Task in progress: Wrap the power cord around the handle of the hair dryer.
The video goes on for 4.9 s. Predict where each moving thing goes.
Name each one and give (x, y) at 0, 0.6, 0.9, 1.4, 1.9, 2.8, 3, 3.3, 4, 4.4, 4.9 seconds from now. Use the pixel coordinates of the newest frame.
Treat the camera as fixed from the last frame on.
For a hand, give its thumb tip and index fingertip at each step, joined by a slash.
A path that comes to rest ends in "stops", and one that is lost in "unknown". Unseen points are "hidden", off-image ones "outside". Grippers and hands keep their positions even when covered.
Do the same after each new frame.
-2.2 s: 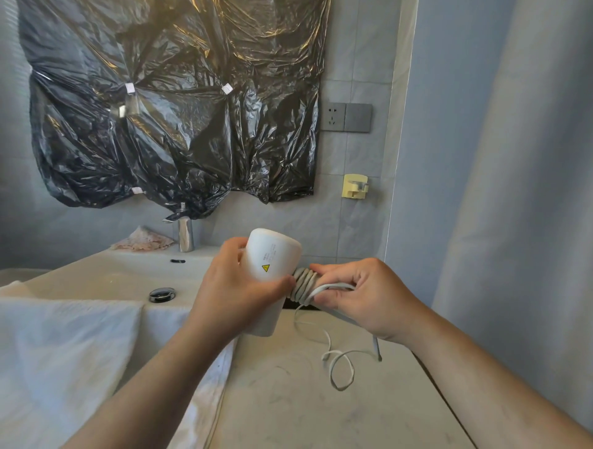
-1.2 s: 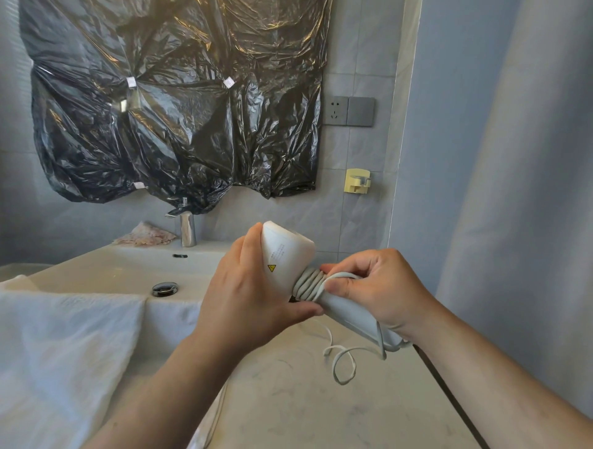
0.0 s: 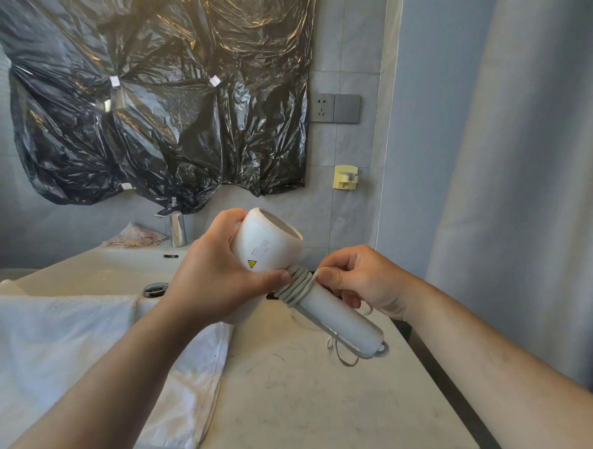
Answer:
white hair dryer with power cord: (289, 280) (291, 276) (286, 263) (290, 251) (291, 247) (291, 255) (293, 252) (297, 254) (297, 258) (297, 274) (297, 276)
left hand: (290, 277)/(256, 220) (278, 262)/(256, 239) (276, 251)/(252, 245) (287, 247)/(237, 231) (294, 248)/(240, 226) (292, 251)/(253, 206) (293, 243)/(252, 201) (296, 243)/(256, 202) (321, 279)/(254, 194) (300, 267)/(270, 233) (290, 265)/(281, 251)
right hand: (308, 274)/(310, 283) (329, 265)/(314, 253) (306, 270)/(304, 249) (304, 267)/(297, 287) (305, 260)/(305, 289) (314, 262)/(311, 253) (318, 252)/(312, 248) (322, 247)/(322, 250) (328, 251)/(323, 251) (321, 265)/(320, 265) (332, 267)/(328, 265)

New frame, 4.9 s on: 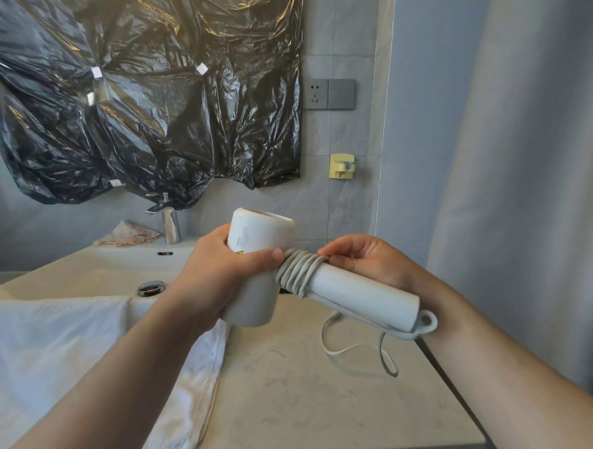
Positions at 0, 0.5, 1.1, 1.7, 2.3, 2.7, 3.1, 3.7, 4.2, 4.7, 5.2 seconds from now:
white hair dryer with power cord: (291, 271) (289, 254) (285, 255) (284, 258) (283, 272) (291, 280) (295, 284) (293, 260) (278, 248) (285, 258) (293, 272)
left hand: (282, 259)/(273, 244) (282, 243)/(273, 249) (275, 239)/(271, 254) (276, 243)/(253, 251) (285, 258)/(250, 241) (291, 269)/(266, 232) (297, 272)/(279, 248) (283, 244)/(275, 251) (270, 229)/(246, 235) (285, 246)/(247, 223) (293, 259)/(264, 218)
right hand: (328, 260)/(323, 258) (310, 254)/(312, 242) (309, 267)/(312, 260) (296, 273)/(297, 298) (306, 277)/(303, 273) (310, 292)/(316, 278) (341, 273)/(332, 280) (321, 270)/(314, 259) (305, 277)/(300, 300) (317, 267)/(322, 280) (319, 278)/(334, 271)

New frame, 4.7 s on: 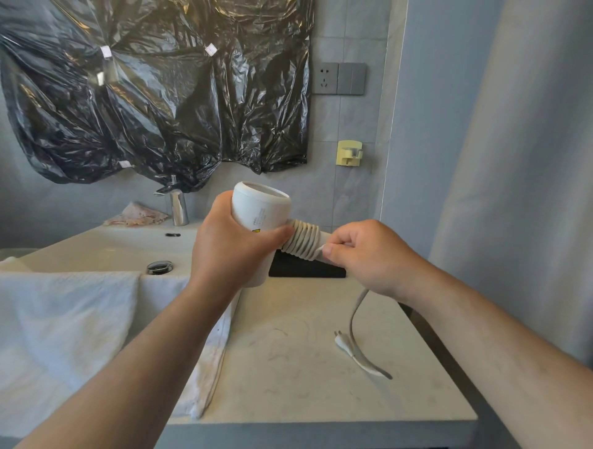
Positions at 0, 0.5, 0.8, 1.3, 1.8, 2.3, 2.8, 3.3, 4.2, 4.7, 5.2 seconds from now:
white hair dryer with power cord: (291, 236) (298, 250) (301, 248) (301, 232) (291, 222) (279, 231) (288, 246) (291, 257) (284, 223) (280, 232) (289, 257)
left hand: (291, 225)/(255, 202) (299, 236)/(272, 197) (296, 235)/(279, 209) (286, 219)/(287, 220) (277, 205)/(266, 216) (271, 215)/(246, 216) (284, 232)/(257, 205) (287, 240)/(272, 204) (269, 207)/(261, 213) (273, 215)/(242, 209) (280, 244)/(259, 220)
right hand: (321, 246)/(326, 259) (324, 256)/(338, 250) (341, 247)/(347, 240) (346, 224)/(339, 211) (324, 240)/(318, 240) (311, 257)/(318, 280) (312, 254)/(325, 259) (318, 267)/(334, 258) (318, 245)/(309, 259) (315, 269)/(319, 288) (323, 252)/(329, 261)

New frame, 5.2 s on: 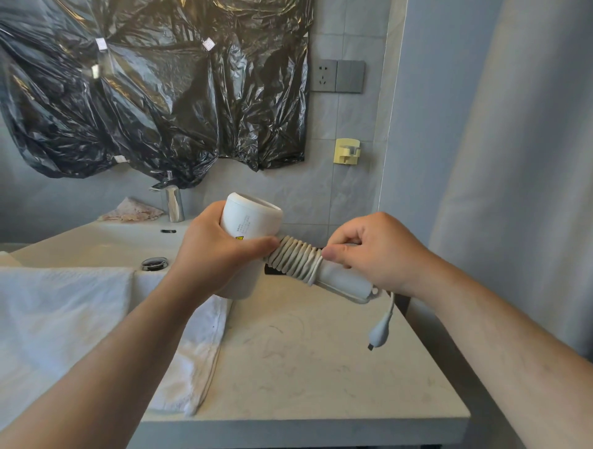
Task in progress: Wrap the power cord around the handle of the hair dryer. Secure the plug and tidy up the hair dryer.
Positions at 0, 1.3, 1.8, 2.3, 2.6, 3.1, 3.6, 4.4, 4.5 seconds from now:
white hair dryer with power cord: (284, 254) (310, 318) (308, 340) (310, 340) (311, 338) (313, 342) (310, 344) stops
left hand: (276, 241)/(255, 216) (308, 335)/(277, 293) (317, 343)/(312, 331) (318, 344)/(309, 330) (320, 343)/(310, 331) (300, 318)/(312, 300) (300, 321)/(301, 317) (306, 324)/(308, 320) (311, 317)/(306, 319)
right hand: (319, 249)/(325, 259) (311, 282)/(305, 281) (304, 320)/(299, 309) (304, 319)/(303, 304) (307, 314)/(307, 301) (307, 318)/(301, 304) (342, 350)/(334, 335) (339, 337)/(333, 308) (331, 340)/(328, 315)

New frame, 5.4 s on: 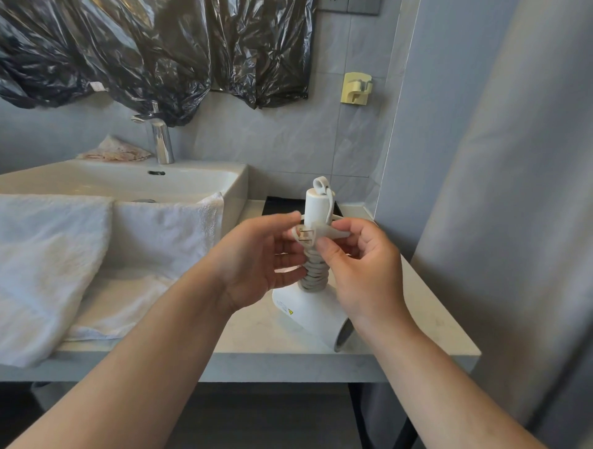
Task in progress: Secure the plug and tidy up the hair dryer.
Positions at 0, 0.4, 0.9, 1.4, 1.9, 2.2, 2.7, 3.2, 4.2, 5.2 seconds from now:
white hair dryer with power cord: (314, 279) (312, 280) (310, 281) (305, 280) (303, 278) (302, 280) (302, 278) (303, 279) (304, 277) (326, 272)
left hand: (307, 231)/(311, 239) (308, 237)/(309, 244) (302, 242)/(297, 241) (301, 228)/(296, 239) (299, 227)/(293, 234) (297, 230)/(297, 233) (305, 238)/(303, 235) (296, 243)/(293, 237) (279, 249)/(301, 236) (318, 264)/(310, 267)
right hand: (318, 238)/(328, 224) (317, 237)/(339, 214) (307, 242)/(326, 226) (299, 240)/(308, 222) (306, 252)/(313, 240) (308, 244)/(306, 229) (310, 244)/(312, 229) (305, 242)/(323, 251) (296, 237)/(314, 246) (332, 230)/(323, 218)

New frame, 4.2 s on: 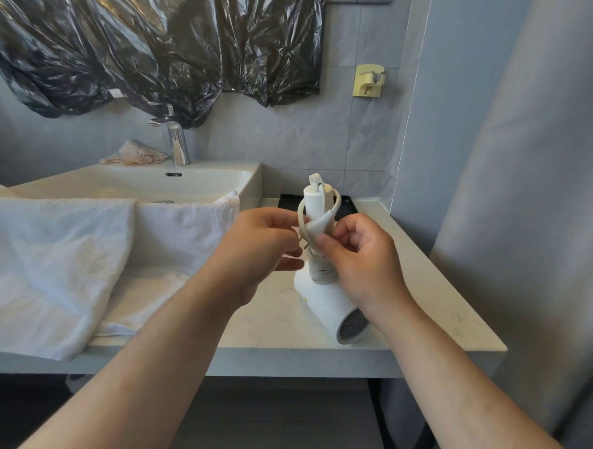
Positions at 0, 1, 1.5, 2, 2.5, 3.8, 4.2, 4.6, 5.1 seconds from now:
white hair dryer with power cord: (322, 272) (343, 267) (351, 264) (358, 262) (356, 263) (358, 261) (365, 263) (365, 262) (373, 263)
left hand: (295, 245)/(318, 232) (335, 259)/(327, 263) (338, 259)/(332, 268) (347, 260)/(341, 267) (349, 271)/(339, 267) (353, 271)/(354, 285) (357, 279)/(353, 293) (356, 277)/(357, 289) (355, 278)/(355, 286)
right hand: (313, 232)/(331, 241) (348, 225)/(339, 213) (346, 243)/(335, 219) (368, 236)/(354, 223) (360, 235)/(360, 224) (347, 234)/(347, 220) (360, 224)/(363, 228) (367, 237)/(364, 226) (372, 230)/(375, 227)

